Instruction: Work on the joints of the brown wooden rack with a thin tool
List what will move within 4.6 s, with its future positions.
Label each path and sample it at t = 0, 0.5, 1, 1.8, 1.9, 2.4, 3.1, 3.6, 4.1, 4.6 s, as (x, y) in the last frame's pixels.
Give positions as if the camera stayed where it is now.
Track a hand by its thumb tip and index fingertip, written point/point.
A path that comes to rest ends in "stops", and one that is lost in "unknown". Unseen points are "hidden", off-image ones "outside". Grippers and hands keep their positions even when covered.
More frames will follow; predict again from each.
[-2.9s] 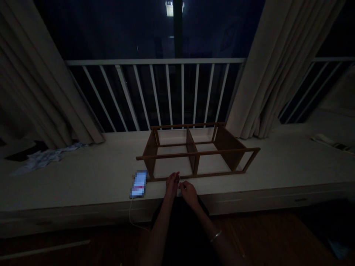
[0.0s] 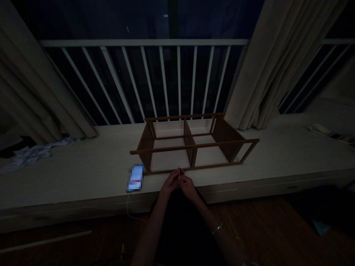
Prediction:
thin metal hex key: (180, 175) (188, 166) (195, 164) (187, 174) (186, 174) (183, 176) (203, 166) (202, 154) (202, 151) (202, 151)
left hand: (179, 171)/(182, 171) (188, 163)/(190, 164) (196, 158)/(196, 159) (183, 174)/(184, 172) (180, 175)/(182, 172) (180, 176)/(181, 172) (199, 160)/(200, 160) (201, 150)/(202, 150) unknown
right hand: (179, 178)/(178, 184) (189, 170)/(187, 176) (196, 166)/(193, 170) (189, 175)/(189, 174) (187, 176)/(187, 174) (186, 181)/(185, 180) (204, 167)/(202, 168) (204, 155)/(202, 157) (203, 154)/(201, 155) (203, 153)/(201, 154)

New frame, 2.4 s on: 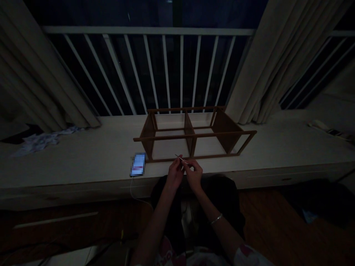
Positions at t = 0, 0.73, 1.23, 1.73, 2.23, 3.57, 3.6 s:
thin metal hex key: (182, 160) (201, 151) (201, 141) (201, 139) (200, 138) (196, 136) (196, 136)
left hand: (180, 159)/(181, 156) (197, 146)/(199, 146) (200, 137)/(201, 138) unknown
right hand: (184, 163)/(184, 163) (202, 151)/(200, 153) (202, 142)/(200, 144) (201, 141)/(200, 142) (201, 141)/(200, 141) (197, 140)/(196, 140) (197, 140)/(196, 140)

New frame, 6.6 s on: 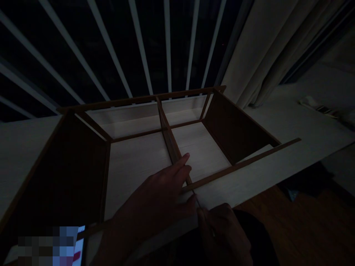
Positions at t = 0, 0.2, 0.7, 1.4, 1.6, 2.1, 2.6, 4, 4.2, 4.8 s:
thin metal hex key: (197, 202) (202, 208) (212, 256) outside outside outside outside outside outside outside
left hand: (190, 198)/(195, 176) (193, 203)/(195, 184) (200, 230)/(198, 203) (216, 258)/(210, 214) outside/(213, 214) outside/(211, 220) outside/(207, 216) unknown
right hand: (203, 213)/(202, 221) (206, 218)/(205, 222) outside/(213, 254) outside outside outside outside outside outside outside

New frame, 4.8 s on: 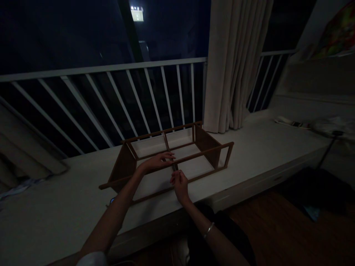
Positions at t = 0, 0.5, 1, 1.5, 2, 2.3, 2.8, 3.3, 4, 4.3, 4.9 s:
right hand: (178, 172)/(174, 176) (178, 171)/(176, 171) (177, 171)/(176, 171) (176, 171)/(177, 171) (178, 172)/(178, 169) (178, 172)/(179, 170) (177, 172)/(180, 171) (177, 172)/(180, 172) stops

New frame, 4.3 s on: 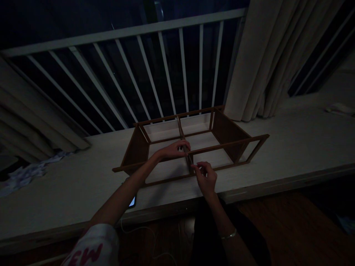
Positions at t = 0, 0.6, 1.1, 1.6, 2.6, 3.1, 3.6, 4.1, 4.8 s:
right hand: (194, 167)/(197, 166) (193, 167)/(196, 169) (193, 168)/(195, 171) (194, 167)/(196, 172) (193, 169)/(190, 166) (194, 170)/(189, 164) (193, 170)/(188, 166) (192, 170)/(189, 166) (195, 169)/(192, 167)

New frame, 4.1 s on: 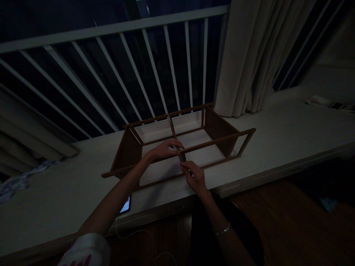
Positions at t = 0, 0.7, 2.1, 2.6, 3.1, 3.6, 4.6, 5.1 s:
right hand: (184, 169)/(180, 165) (186, 167)/(183, 166) (188, 166)/(187, 160) (188, 167)/(184, 165) (192, 165)/(189, 162) (191, 166)/(188, 163) (187, 167)/(185, 163) (189, 166)/(187, 161)

